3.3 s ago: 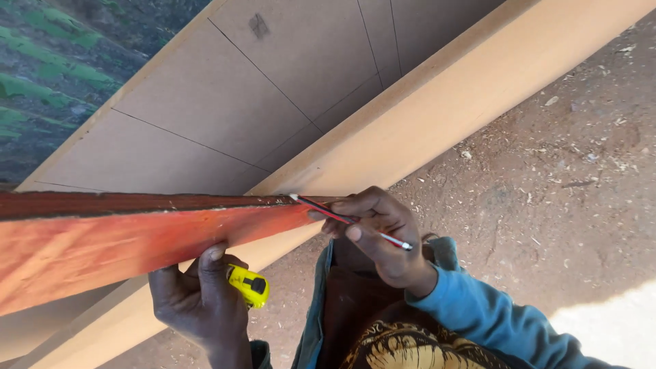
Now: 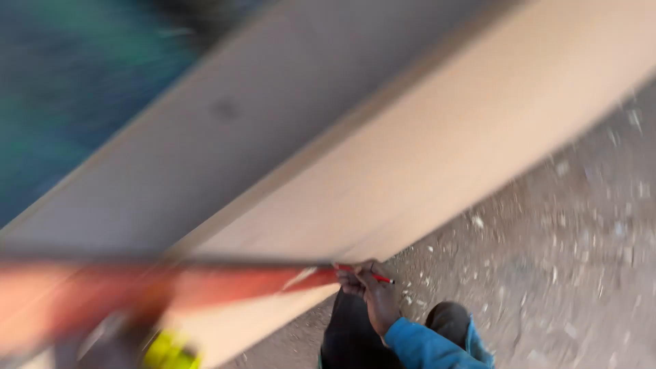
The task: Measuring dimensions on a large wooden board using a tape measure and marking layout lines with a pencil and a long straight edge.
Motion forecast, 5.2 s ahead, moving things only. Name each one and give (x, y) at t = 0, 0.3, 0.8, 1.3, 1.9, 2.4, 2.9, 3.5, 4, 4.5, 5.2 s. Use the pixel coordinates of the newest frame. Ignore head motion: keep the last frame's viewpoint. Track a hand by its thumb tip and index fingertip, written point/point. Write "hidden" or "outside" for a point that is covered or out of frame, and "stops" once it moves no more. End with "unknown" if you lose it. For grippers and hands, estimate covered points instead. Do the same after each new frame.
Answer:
yellow tape measure: hidden outside outside outside hidden outside outside outside outside outside (46, 322)
red pencil: (365, 274) (259, 368) outside outside (288, 87) (305, 92) (337, 50) (297, 30) (407, 282) (374, 222) (323, 130)
large tan wooden board: hidden (298, 257) (333, 279) (311, 268) (240, 284) (261, 267) (257, 268) (259, 269) (256, 238) stops
right hand: (357, 269)/(348, 269) (215, 356)/(233, 367) outside outside (256, 120)/(264, 106) (260, 109)/(258, 82) (288, 91)/(274, 19) (280, 60)/(262, 27) (387, 274)/(383, 283) (572, 334)/(577, 335) (279, 114)/(268, 105)

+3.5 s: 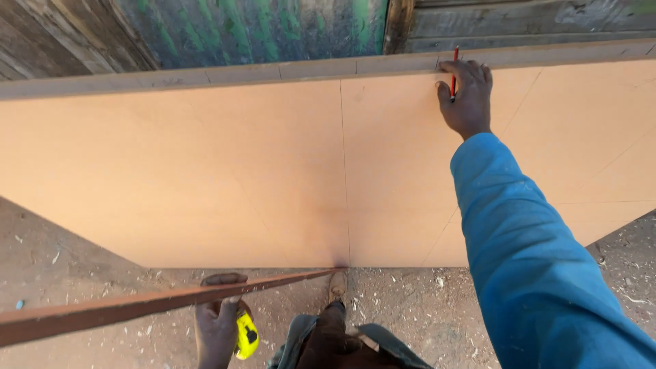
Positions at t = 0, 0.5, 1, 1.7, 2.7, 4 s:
long red wooden straight edge: (169, 300) (189, 238) (248, 123) (264, 60) (264, 72) (264, 80)
yellow tape measure: (246, 335) (245, 268) (272, 170) (291, 127) (289, 132) (285, 135)
red pencil: (454, 75) (429, 205) (432, 170) (436, 118) (445, 116) (414, 205)
large tan wooden board: (343, 179) (352, 163) stops
left hand: (240, 289)/(239, 283) (232, 240)/(234, 238) (264, 136)/(269, 145) (286, 86)/(282, 93) (280, 90)/(280, 101) (277, 92)/(278, 103)
right hand: (441, 82)/(442, 67) (422, 196)/(417, 202) (489, 267)/(491, 272) (421, 102)/(420, 95) (431, 99)/(435, 92) (395, 193)/(395, 195)

